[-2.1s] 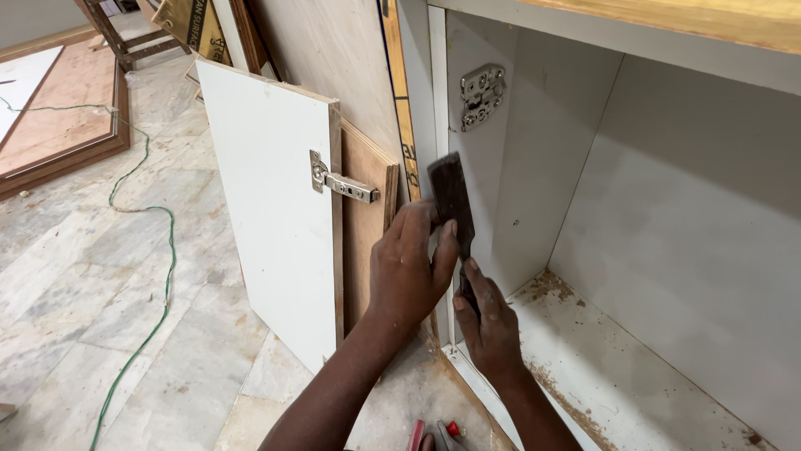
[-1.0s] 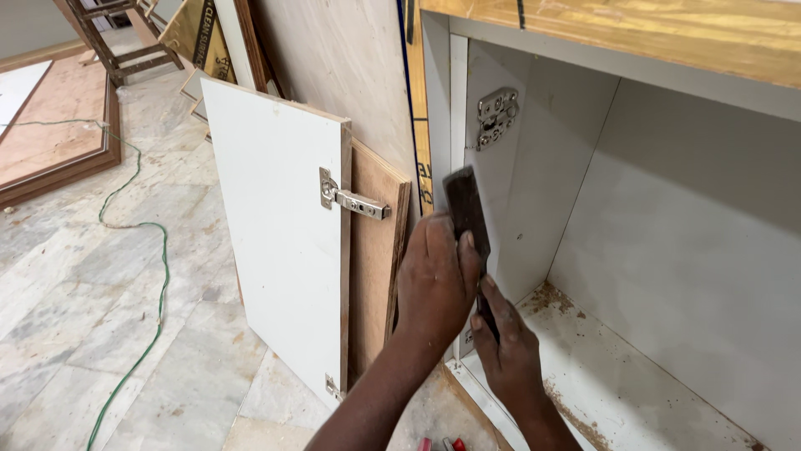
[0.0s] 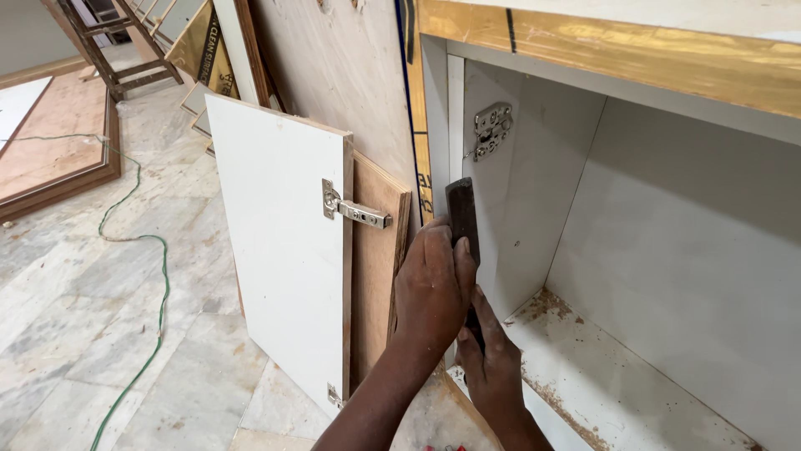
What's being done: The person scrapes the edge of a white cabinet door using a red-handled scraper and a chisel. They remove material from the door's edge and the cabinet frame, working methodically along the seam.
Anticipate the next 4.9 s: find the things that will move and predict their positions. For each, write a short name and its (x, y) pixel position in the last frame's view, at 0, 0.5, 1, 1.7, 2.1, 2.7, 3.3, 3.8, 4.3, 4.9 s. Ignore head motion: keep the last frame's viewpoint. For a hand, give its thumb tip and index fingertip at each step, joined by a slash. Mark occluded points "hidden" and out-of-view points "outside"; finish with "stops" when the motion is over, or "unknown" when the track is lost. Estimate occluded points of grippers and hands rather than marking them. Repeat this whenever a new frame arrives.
wide chisel with dark red handle: (469, 261) (466, 247) (460, 263) (463, 252) (462, 270) (462, 261) (465, 260) (469, 232) (467, 249) (468, 247)
left hand: (464, 231)/(450, 221) (461, 227)/(449, 227) (459, 225)/(448, 217) (457, 224)/(445, 220) (462, 221)/(450, 220) (462, 213)/(448, 223) (464, 211)/(450, 218) (464, 202)/(451, 215) (464, 198)/(449, 220) (466, 192)/(452, 211)
right hand: (464, 323)/(478, 279) (456, 330)/(474, 282) (449, 336)/(466, 285) (452, 332)/(468, 284) (450, 329)/(470, 278) (454, 326)/(472, 276) (459, 322)/(479, 274) stops

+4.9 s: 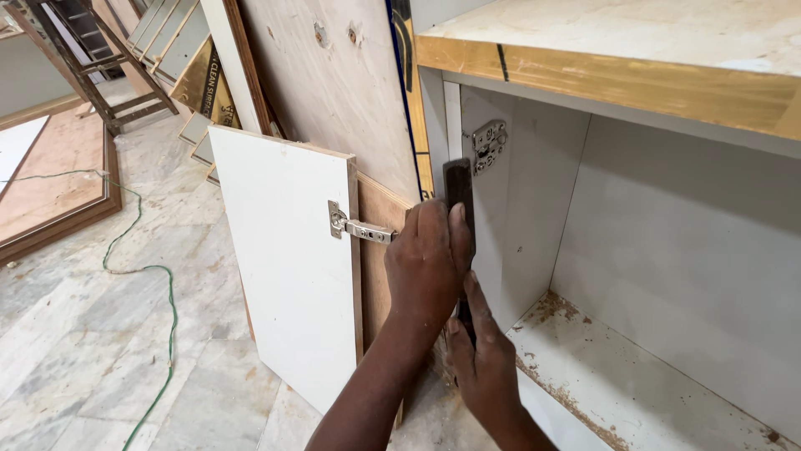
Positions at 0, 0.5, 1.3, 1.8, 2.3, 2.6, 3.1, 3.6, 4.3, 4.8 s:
wide chisel with dark red handle: (463, 246) (471, 244) (475, 249) (479, 272) (476, 240) (470, 235) (468, 224) (468, 209) (474, 195) (470, 196)
left hand: (458, 195)/(446, 213) (462, 215)/(448, 237) (464, 213)/(449, 235) (470, 229)/(455, 249) (467, 210)/(452, 227) (479, 214)/(455, 219) (471, 213)/(454, 220) (472, 203)/(456, 210) (477, 193)/(461, 204) (476, 189)/(460, 202)
right hand: (456, 315)/(473, 265) (468, 319)/(482, 274) (477, 316)/(490, 272) (479, 325)/(491, 283) (475, 315)/(489, 269) (469, 309)/(482, 259) (466, 309)/(479, 258) (468, 301)/(483, 247) (474, 294)/(486, 241) (474, 294)/(486, 242)

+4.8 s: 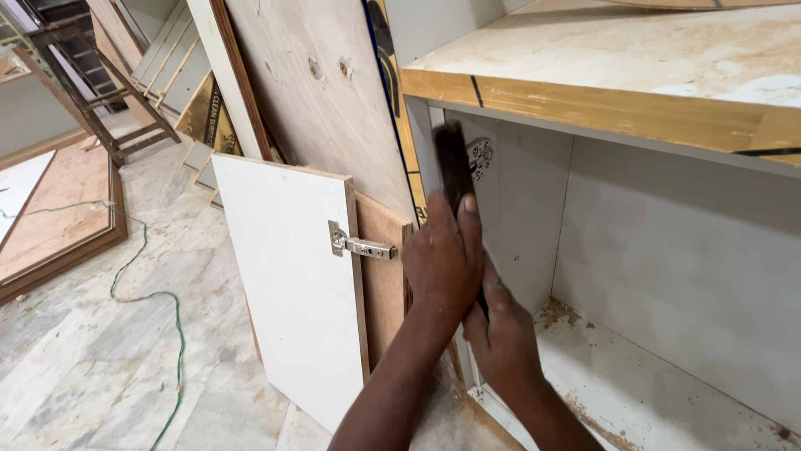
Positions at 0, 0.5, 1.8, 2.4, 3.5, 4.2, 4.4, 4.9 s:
wide chisel with dark red handle: (466, 213) (467, 219) (470, 199) (482, 216) (556, 369) (678, 311) (725, 280) (639, 229)
left hand: (470, 207)/(456, 219) (472, 197)/(457, 210) (478, 189)/(453, 197) (504, 205)/(472, 210) (469, 124)/(458, 122) (663, 311)/(647, 251) (668, 279)/(680, 209) (577, 210)/(618, 184)
right hand: (475, 307)/(484, 256) (475, 293)/(485, 239) (471, 273)/(486, 225) (471, 282)/(482, 237) (566, 430)/(557, 401) outside/(791, 382) outside (783, 388)/(754, 303)

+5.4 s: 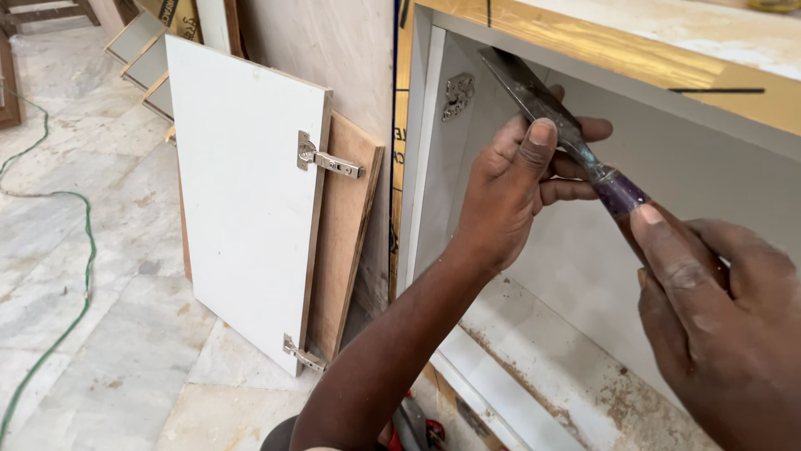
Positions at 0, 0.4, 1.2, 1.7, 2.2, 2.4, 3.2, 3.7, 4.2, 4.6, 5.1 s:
wide chisel with dark red handle: (578, 148) (541, 117) (531, 131) (482, 209) (454, 155) (460, 145) (455, 143) (465, 146) (515, 240) (525, 286) (511, 286)
left hand: (538, 115)/(573, 126) (507, 97)/(543, 89) (498, 114)/(523, 93) (504, 178)/(475, 177) (464, 118)/(434, 133) (466, 111)/(437, 125) (477, 107)/(447, 119) (470, 109)/(440, 129) (464, 119)/(435, 126) (435, 182)/(414, 193) (423, 234)/(411, 243)
right hand: (636, 266)/(635, 199) (613, 238)/(605, 179) (597, 245)/(586, 190) (503, 291)/(501, 257) (455, 231)/(456, 204) (460, 224)/(461, 197) (462, 209)/(440, 196) (467, 209)/(459, 197) (516, 290)/(492, 285) (529, 331)/(507, 327) (516, 329)/(495, 328)

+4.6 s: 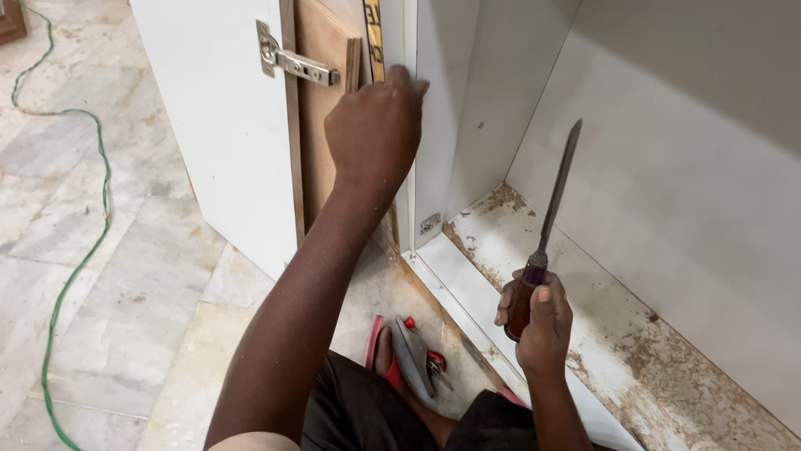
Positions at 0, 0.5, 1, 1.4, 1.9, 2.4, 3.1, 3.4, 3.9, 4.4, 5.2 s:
wide chisel with dark red handle: (547, 229) (528, 228) (496, 227) (481, 231) (483, 227) (480, 229) (458, 269) (445, 282) (429, 293) stops
left hand: (427, 86)/(399, 102) (419, 161)/(403, 172) (411, 210)/(400, 216) (410, 221)/(388, 221) (410, 219)/(390, 222) (410, 240)/(400, 251) (405, 266)/(409, 263) (427, 269)/(437, 277) (424, 268)/(418, 271) (427, 268)/(405, 259) (424, 270)/(408, 259)
right hand: (546, 288)/(519, 280) (529, 284)/(505, 279) (497, 275)/(478, 274) (477, 271)/(466, 275) (477, 270)/(470, 273) (476, 269)/(470, 271) (481, 309)/(487, 299) (463, 314)/(462, 288) (438, 332)/(438, 299) (434, 330)/(435, 298) (430, 326)/(433, 299)

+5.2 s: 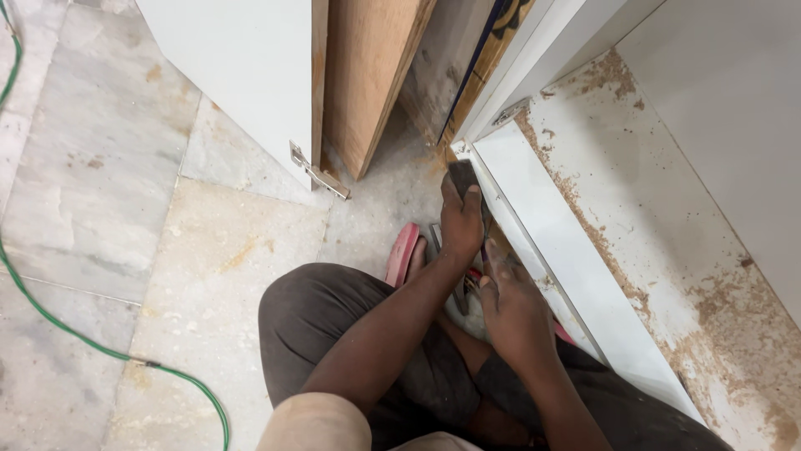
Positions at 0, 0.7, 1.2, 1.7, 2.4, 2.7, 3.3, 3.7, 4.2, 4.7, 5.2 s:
wide chisel with dark red handle: (477, 223) (476, 222) (473, 219) (474, 222) (473, 219) (472, 221) (473, 210) (483, 208) (516, 236) (520, 263) (512, 261)
left hand: (473, 183)/(450, 161) (472, 185)/(457, 161) (468, 183)/(457, 160) (471, 182)/(459, 159) (468, 180)/(458, 157) (467, 178)/(457, 154) (466, 175)/(455, 154) (469, 176)/(453, 156) (448, 169)/(446, 161) (466, 142)/(442, 147) (434, 147)/(436, 152)
right hand: (485, 276)/(492, 237) (480, 276)/(490, 239) (477, 274)/(489, 236) (476, 271)/(489, 234) (474, 271)/(487, 234) (474, 267)/(487, 232) (480, 263)/(491, 226) (493, 267)/(499, 227) (529, 302)/(540, 266) (535, 330)/(543, 296) (522, 322)/(527, 290)

